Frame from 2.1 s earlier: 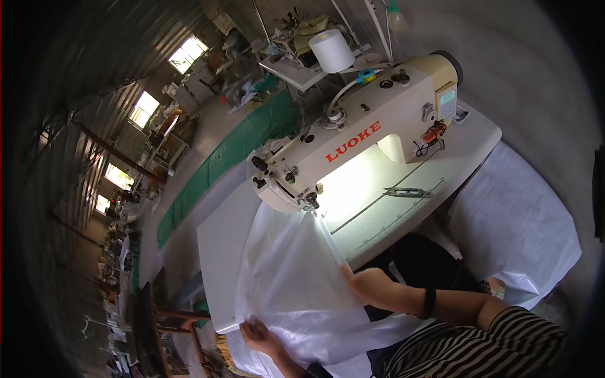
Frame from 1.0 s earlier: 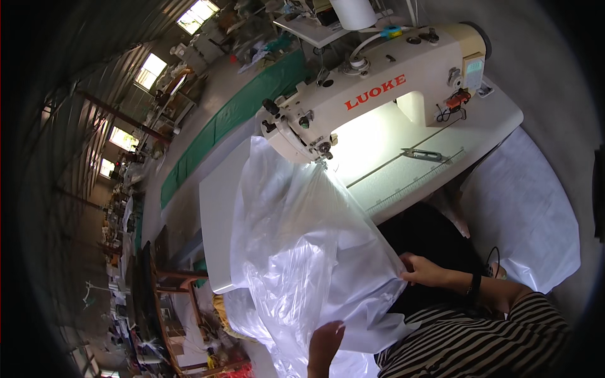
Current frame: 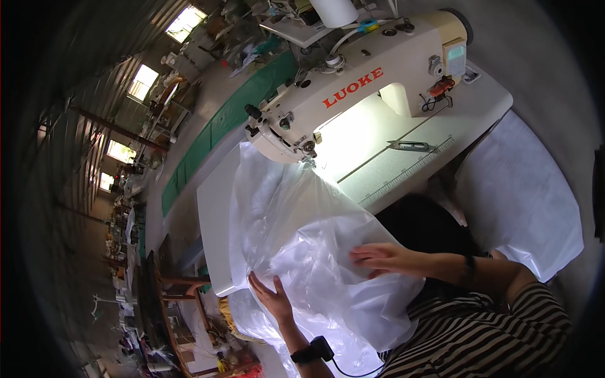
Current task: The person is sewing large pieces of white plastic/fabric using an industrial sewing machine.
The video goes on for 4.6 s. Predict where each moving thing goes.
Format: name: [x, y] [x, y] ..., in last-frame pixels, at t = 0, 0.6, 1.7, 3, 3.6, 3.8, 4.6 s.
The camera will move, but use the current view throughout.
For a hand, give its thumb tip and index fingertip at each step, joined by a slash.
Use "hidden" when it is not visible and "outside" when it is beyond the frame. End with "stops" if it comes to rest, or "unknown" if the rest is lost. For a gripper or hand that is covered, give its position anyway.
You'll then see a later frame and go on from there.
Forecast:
translucent white plastic sheet: [307, 260] [315, 257] [310, 256] [312, 258] [300, 251] [293, 250] [301, 254]
left hand: [276, 276]/[252, 271] [270, 286]/[246, 290] [267, 293]/[255, 282] [381, 310]/[380, 301] [291, 301]/[281, 302] [256, 293]/[250, 292] [293, 305]/[280, 302]
right hand: [365, 256]/[356, 259] [421, 253]/[418, 230] [408, 286]/[403, 282] [405, 271]/[400, 241] [389, 282]/[376, 259] [369, 260]/[357, 237] [371, 268]/[369, 255]

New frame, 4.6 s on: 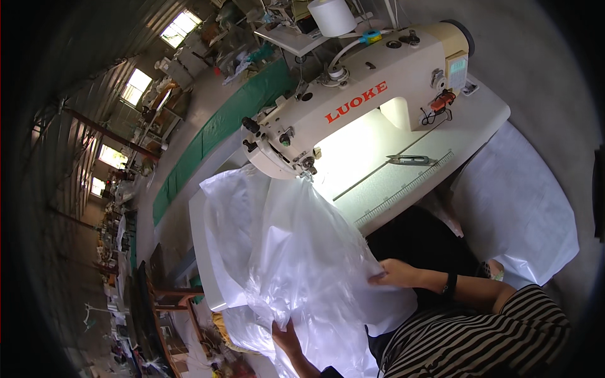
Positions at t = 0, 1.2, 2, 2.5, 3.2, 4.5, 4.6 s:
translucent white plastic sheet: [298, 269] [317, 275] [304, 270] [279, 276] [284, 268] stops
left hand: [290, 320]/[277, 316] [234, 303]/[233, 306] [325, 337]/[328, 327] [213, 328]/[207, 315] [259, 325]/[273, 327] [332, 288]/[317, 277] [288, 285]/[265, 278]
right hand: [369, 283]/[367, 269] [457, 300]/[463, 297] [405, 268]/[393, 245] [368, 267]/[353, 246] [360, 248]/[358, 222] [377, 251]/[371, 229] [381, 254]/[370, 234]

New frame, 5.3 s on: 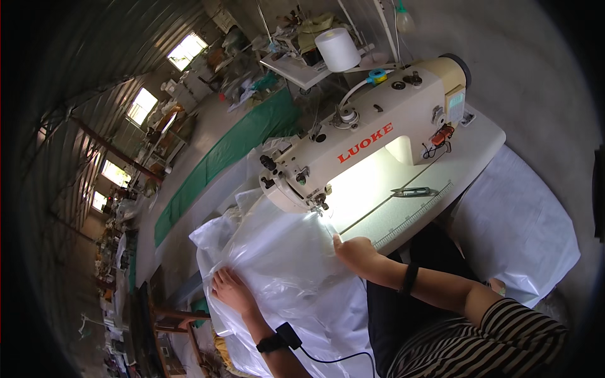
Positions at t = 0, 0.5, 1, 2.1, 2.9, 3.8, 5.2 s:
translucent white plastic sheet: [284, 279] [268, 285] [272, 290] [270, 286] [269, 281] [269, 282] [254, 275]
left hand: [232, 272]/[229, 275] [305, 283]/[296, 266] [336, 279]/[335, 272] [330, 243]/[327, 243] [340, 248]/[339, 245] [344, 258]/[345, 250] [308, 226]/[311, 218]
right hand: [348, 253]/[336, 236] [347, 246]/[340, 235] [347, 249]/[345, 243] [347, 247]/[349, 237] [350, 242]/[355, 236] [357, 252]/[357, 248] [349, 229]/[347, 224]

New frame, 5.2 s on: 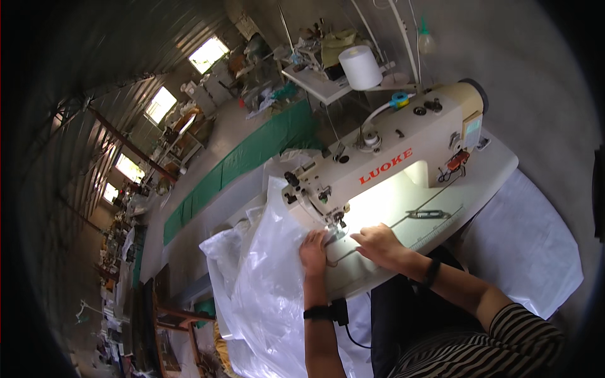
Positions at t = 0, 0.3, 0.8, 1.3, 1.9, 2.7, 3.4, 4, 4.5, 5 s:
translucent white plastic sheet: [265, 283] [258, 274] [258, 293] [251, 300] [249, 301] [208, 359] [276, 311] [230, 367] [245, 356] [119, 289]
metal thread snips: [428, 215] [421, 212] [402, 225] [351, 245] [387, 221] [394, 218] [400, 215] stops
left hand: [322, 241]/[325, 233] [322, 238]/[317, 232] [310, 256]/[308, 253] [306, 269]/[305, 270] [307, 271]/[305, 270] [239, 365]/[236, 353] [276, 367]/[260, 362] [349, 360]/[345, 362] [379, 342]/[366, 337] outside
right hand: [362, 247]/[361, 241] [424, 215]/[425, 207] [400, 229]/[406, 219] [351, 250]/[354, 242] [382, 228]/[386, 216] [257, 258]/[255, 253] [183, 73]/[190, 78] [204, 73]/[212, 77] [218, 72]/[226, 76] [112, 51]/[109, 55]

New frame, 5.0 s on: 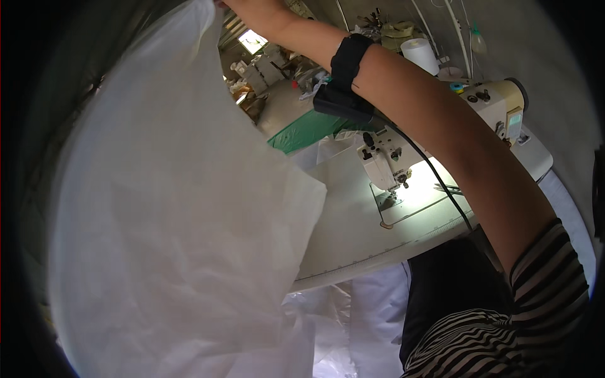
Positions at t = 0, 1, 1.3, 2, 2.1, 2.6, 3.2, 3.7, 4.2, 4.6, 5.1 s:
translucent white plastic sheet: [184, 222] [356, 259] [353, 250] [365, 222] [371, 227] [461, 205] stops
white woven plastic sheet: [570, 217] [570, 217] [570, 217] [570, 217] [570, 217] [570, 217] hidden hidden [580, 197] [580, 196] [588, 189]
left hand: outside [399, 269]/[390, 247] [355, 251]/[348, 242] [371, 192]/[367, 178] [367, 194]/[364, 181] [407, 232]/[412, 226] [509, 230]/[505, 228] [520, 221]/[519, 230] [484, 238]/[481, 236] [509, 226]/[500, 219] [523, 244]/[523, 237]
right hand: [223, 6]/[217, 9] [424, 281]/[423, 280] [428, 281]/[430, 279] [427, 303]/[427, 302] [424, 305]/[423, 305] [520, 243]/[523, 232] [544, 228]/[542, 225] [528, 235]/[533, 227] [561, 236]/[559, 236] [558, 247]/[558, 247] [534, 247]/[537, 245]

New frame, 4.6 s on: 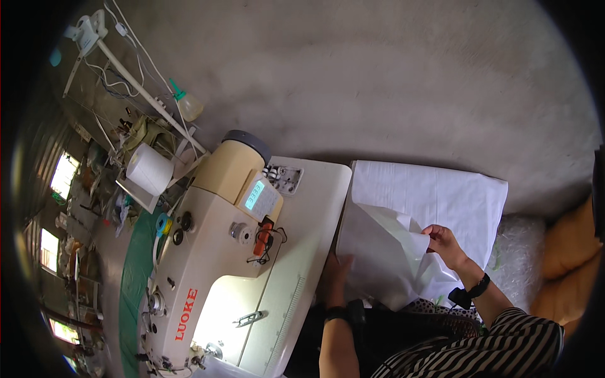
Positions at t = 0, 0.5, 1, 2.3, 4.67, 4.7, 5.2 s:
white woven plastic sheet: [421, 227] [425, 226] [442, 228] [418, 263] outside outside outside
left hand: [348, 257]/[334, 255] [375, 273]/[371, 263] [365, 286]/[376, 276] [335, 313]/[324, 297] [207, 371]/[189, 369] [204, 369]/[188, 366] [162, 364]/[159, 359]
right hand: [423, 239]/[423, 239] [391, 267]/[393, 263] [537, 168]/[544, 168] [509, 147]/[509, 137] outside outside/[306, 374] outside

